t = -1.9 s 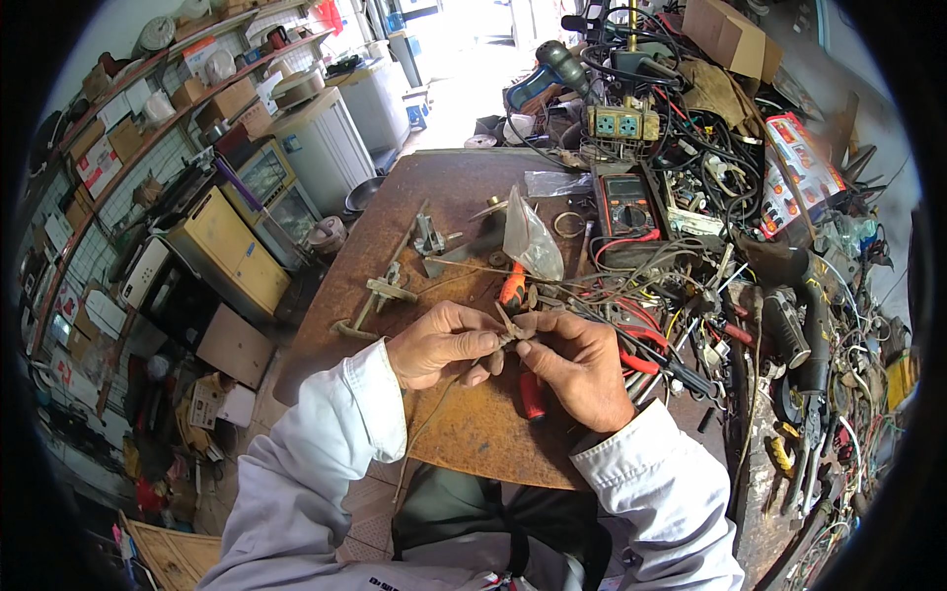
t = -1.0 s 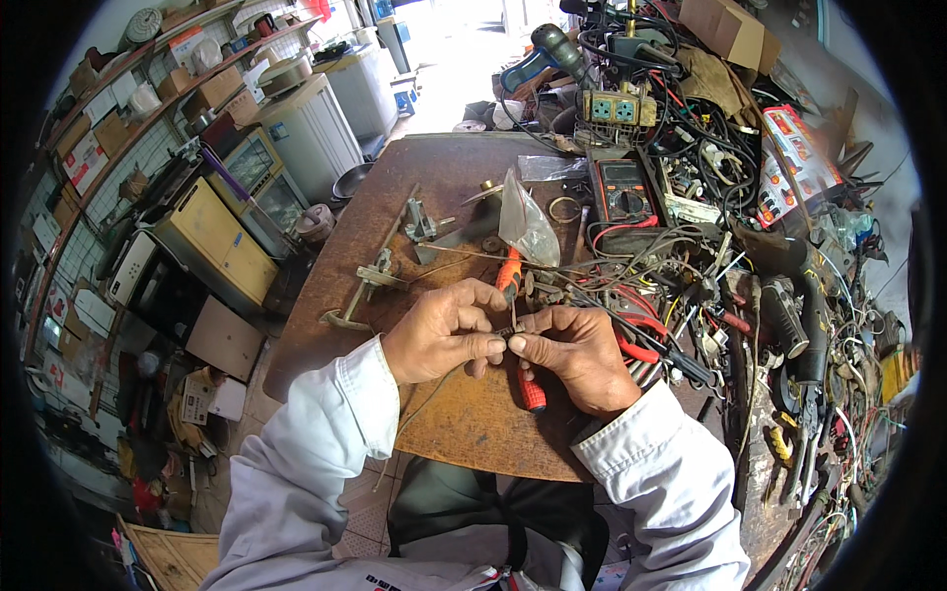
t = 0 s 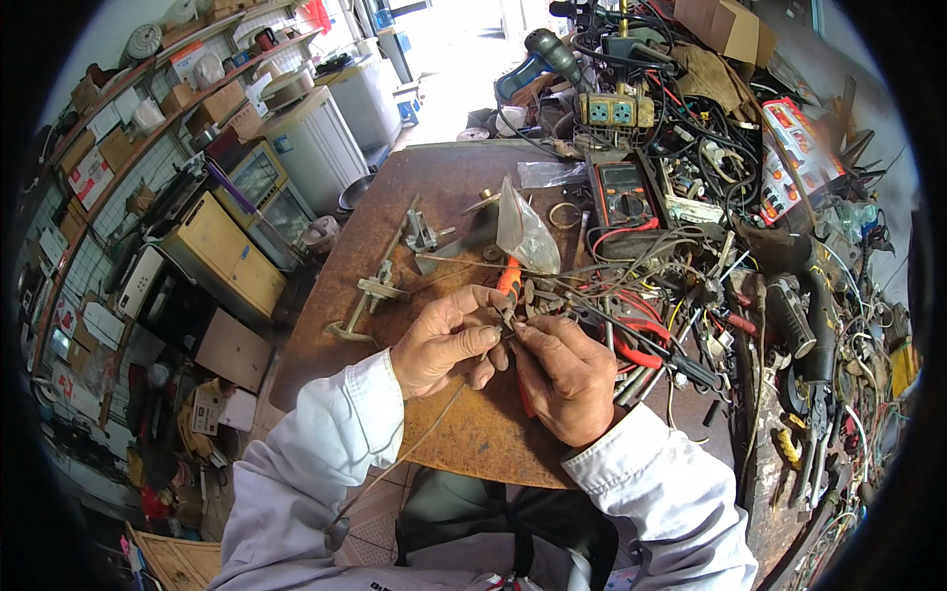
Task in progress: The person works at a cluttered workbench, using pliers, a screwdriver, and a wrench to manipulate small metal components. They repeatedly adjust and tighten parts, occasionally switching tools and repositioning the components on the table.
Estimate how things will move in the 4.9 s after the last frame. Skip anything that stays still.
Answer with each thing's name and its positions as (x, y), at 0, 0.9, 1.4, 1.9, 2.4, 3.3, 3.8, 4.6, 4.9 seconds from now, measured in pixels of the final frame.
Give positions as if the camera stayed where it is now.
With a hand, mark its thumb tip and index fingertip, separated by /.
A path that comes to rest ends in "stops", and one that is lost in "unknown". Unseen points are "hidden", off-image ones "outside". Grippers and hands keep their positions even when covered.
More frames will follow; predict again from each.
small metal bracket assembly with thin tube: (503, 325) (498, 312) (494, 313) (491, 313) (494, 314) (495, 317) (498, 318) (504, 350) (510, 357)
left hand: (491, 329)/(505, 303) (484, 323)/(506, 294) (473, 313)/(498, 299) (481, 308)/(494, 295) (498, 332)/(483, 303) (497, 337)/(484, 301) (480, 329)/(489, 301) (501, 372)/(507, 331) (506, 382)/(514, 342)
right hand: (520, 349)/(519, 326) (511, 366)/(513, 316) (518, 353)/(514, 311) (517, 344)/(508, 311) (510, 344)/(500, 312) (519, 328)/(506, 313) (519, 331)/(514, 323) (527, 350)/(520, 343) (528, 361)/(527, 355)

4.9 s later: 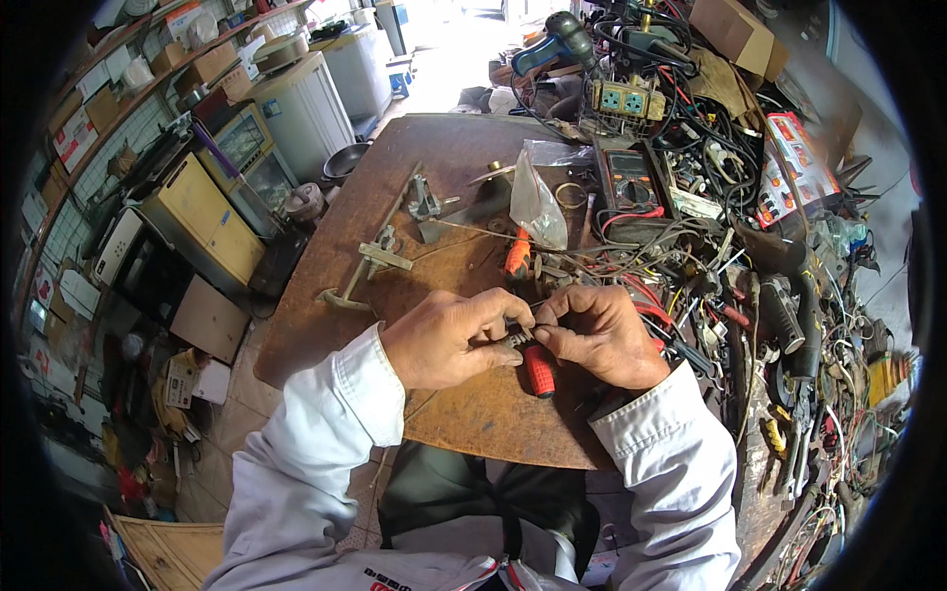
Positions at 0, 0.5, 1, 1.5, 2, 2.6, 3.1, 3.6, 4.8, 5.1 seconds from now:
small metal bracket assembly with thin tube: (518, 332) (515, 326) (517, 307) (518, 300) (516, 296) (519, 299) (517, 303) (514, 301) (513, 315) (505, 339)
left hand: (511, 358)/(522, 318) (510, 354)/(520, 290) (501, 320)/(515, 310) (494, 305)/(514, 303) (495, 305)/(516, 305) (500, 309)/(517, 313) (498, 310)/(512, 316) (496, 311)/(507, 319) (499, 333)/(499, 319) (501, 368)/(492, 337)
right hand: (537, 337)/(535, 331) (541, 328)/(539, 320) (543, 307)/(537, 297) (534, 316)/(529, 293) (532, 317)/(527, 295) (536, 315)/(529, 299) (538, 311)/(530, 306) (532, 312)/(531, 313) (534, 325)/(521, 296) (529, 344)/(515, 318)

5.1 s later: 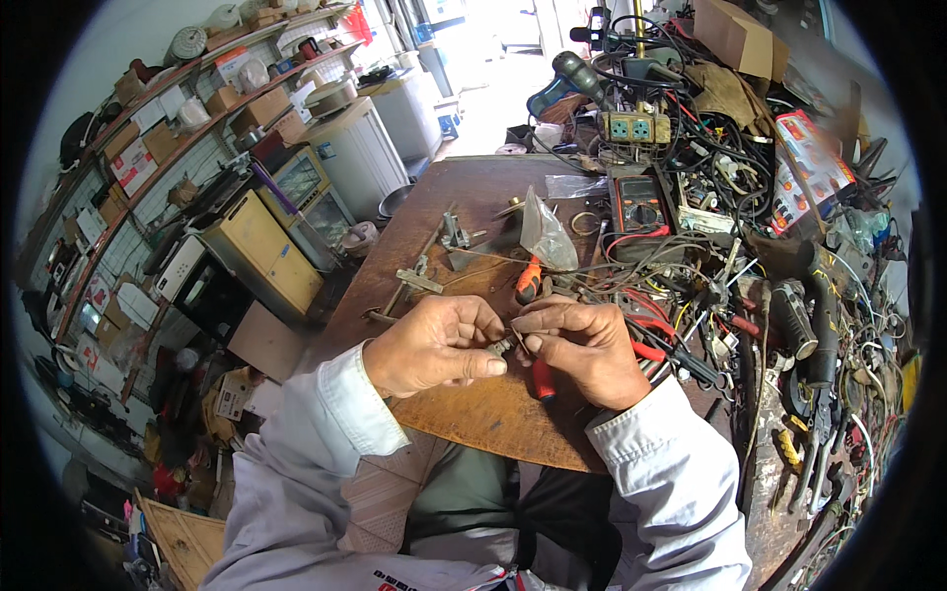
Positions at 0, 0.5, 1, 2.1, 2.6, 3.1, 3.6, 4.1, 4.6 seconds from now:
small metal bracket assembly with thin tube: (506, 343) (487, 360) (490, 348) (495, 345) (500, 346) (506, 353) (488, 314) (481, 311) (490, 328)
left hand: (499, 366)/(497, 343) (483, 378)/(476, 349) (477, 368)/(483, 352) (500, 358)/(510, 344) (485, 361)/(494, 328) (498, 364)/(502, 337) (482, 322)/(484, 295) (482, 313)/(473, 291) (486, 328)/(479, 302)
right hand: (528, 348)/(515, 326) (511, 390)/(492, 335) (507, 391)/(492, 332) (503, 387)/(490, 334) (515, 356)/(510, 346) (518, 363)/(519, 346) (576, 302)/(576, 289) (617, 298)/(618, 287) (665, 359)/(679, 348)

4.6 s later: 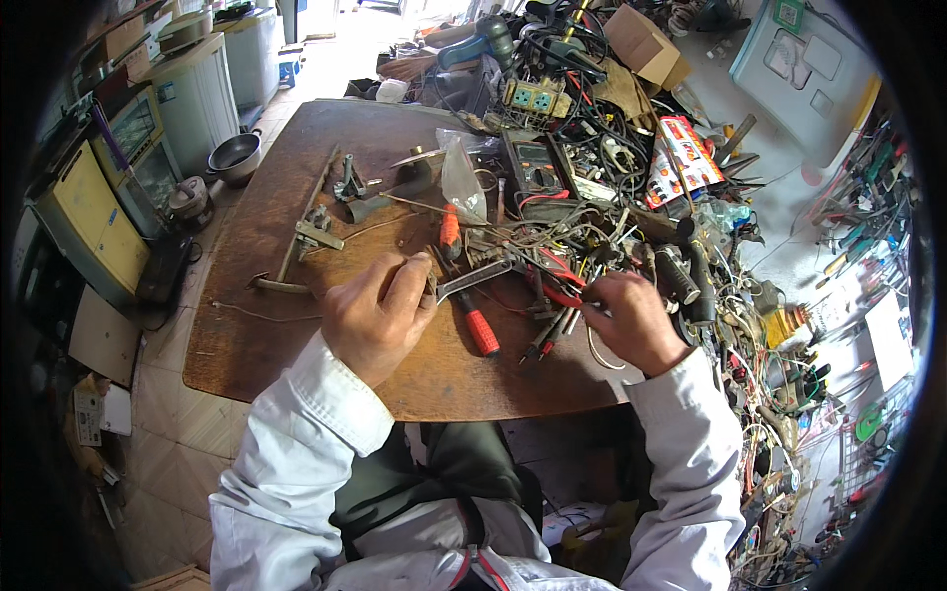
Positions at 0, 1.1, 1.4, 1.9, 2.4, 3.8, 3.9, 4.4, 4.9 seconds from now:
small metal bracket assembly with thin tube: (429, 288) (419, 283) (422, 283) (420, 285) (424, 284) (399, 281) (399, 281) (393, 270) (397, 272)
red-handled needle-nose pliers: (562, 284) (566, 266) (567, 254) (551, 243) (529, 233) (535, 219) (533, 220) (483, 289) (463, 307)
grey rod with metal end bracket: (558, 327) (542, 306) (547, 300) (507, 316) (518, 344) stops
left hand: (416, 288)/(422, 259) (410, 288)/(415, 260) (410, 290)/(416, 260) (408, 290)/(412, 265) (419, 286)/(417, 260) (404, 277)/(393, 257) (403, 278)/(393, 257) (397, 271)/(391, 242) (396, 277)/(399, 247)
right hand: (583, 307)/(592, 297) (591, 247)/(588, 255) (610, 223)/(594, 232) (576, 198)/(579, 217) (557, 199)/(556, 206) (555, 228)/(525, 218) (552, 230)/(522, 220) (481, 319)/(478, 317) (471, 323)/(470, 337)

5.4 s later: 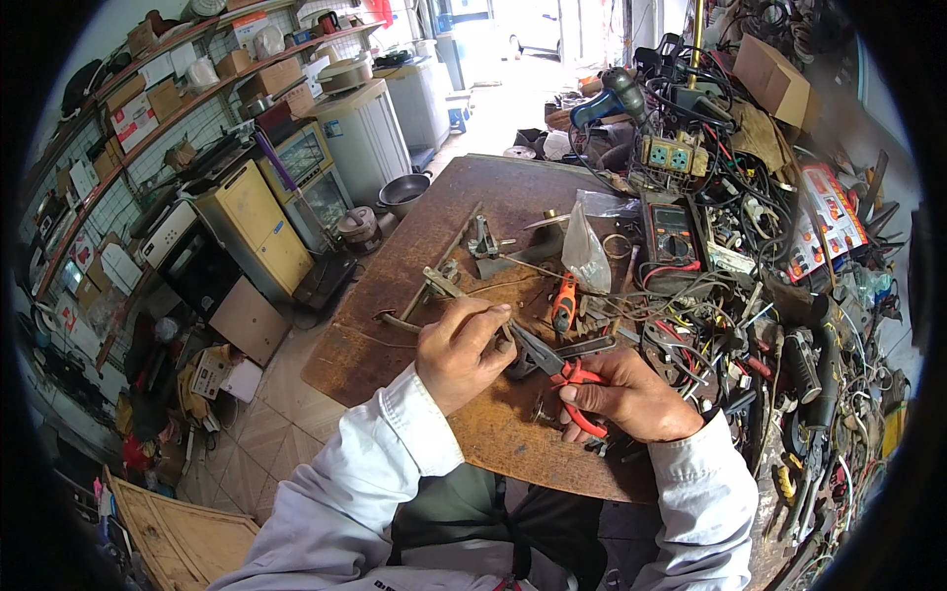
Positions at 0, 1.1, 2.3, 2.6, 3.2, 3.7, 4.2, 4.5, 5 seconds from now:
small metal bracket assembly with thin tube: (502, 331) (502, 329) (503, 331) (501, 313) (483, 284) (487, 290) (501, 307) (500, 326) (505, 326)
red-handled needle-nose pliers: (562, 372) (572, 370) (619, 320) (590, 336) (580, 334) (557, 359) (563, 339) (570, 346) (576, 345)
left hand: (503, 334)/(506, 311) (504, 333)/(502, 307) (510, 336)/(506, 311) (507, 329)/(505, 307) (476, 281)/(490, 285) (480, 281)/(491, 291) (502, 309)/(501, 317) (492, 336)/(496, 340) (497, 338)/(497, 341)
right hand: (562, 388)/(561, 406) (568, 389)/(571, 401) (611, 340)/(608, 362) (589, 358)/(605, 358) (574, 360)/(589, 354) (556, 383)/(543, 384) (587, 354)/(593, 313) (598, 357)/(609, 312) (604, 356)/(613, 312)

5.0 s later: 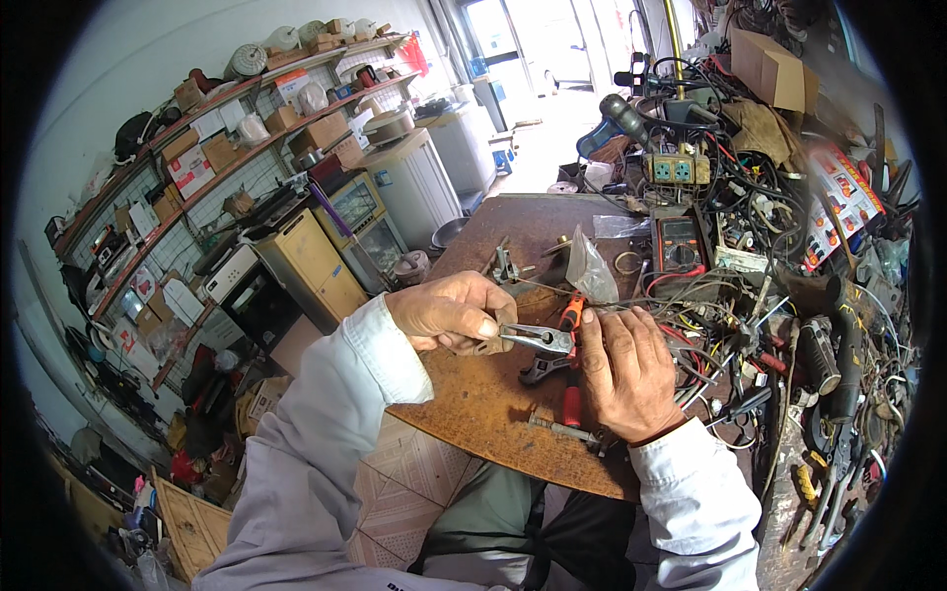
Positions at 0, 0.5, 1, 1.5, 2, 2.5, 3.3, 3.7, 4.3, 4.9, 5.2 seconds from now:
small metal bracket assembly with thin tube: (499, 327) (498, 337) (498, 340) (495, 313) (500, 320) (550, 345) (556, 360) (551, 365) (538, 361) (551, 364) (554, 367)
red-handled needle-nose pliers: (564, 343) (566, 352) (563, 355) (576, 351) (587, 347) (597, 335) (603, 337) (596, 343) (599, 358) hidden hidden
left hand: (487, 333)/(498, 342) (488, 343)/(502, 351) (491, 356)/(500, 352) (509, 321)/(505, 307) (510, 319)/(502, 298) (540, 367)/(552, 314) (572, 379)/(573, 334) (557, 370)/(556, 345) (551, 364)/(539, 339) (561, 375)/(554, 340) (564, 379)/(552, 346)
right hand: (594, 353)/(592, 310) (593, 356)/(589, 309) (591, 361)/(588, 323) (580, 368)/(582, 335) (584, 361)/(592, 339) (565, 356)/(575, 355) (575, 362)/(575, 353) (576, 365)/(582, 368) (608, 369)/(614, 355) (593, 381)/(597, 355) (571, 376)/(573, 365)

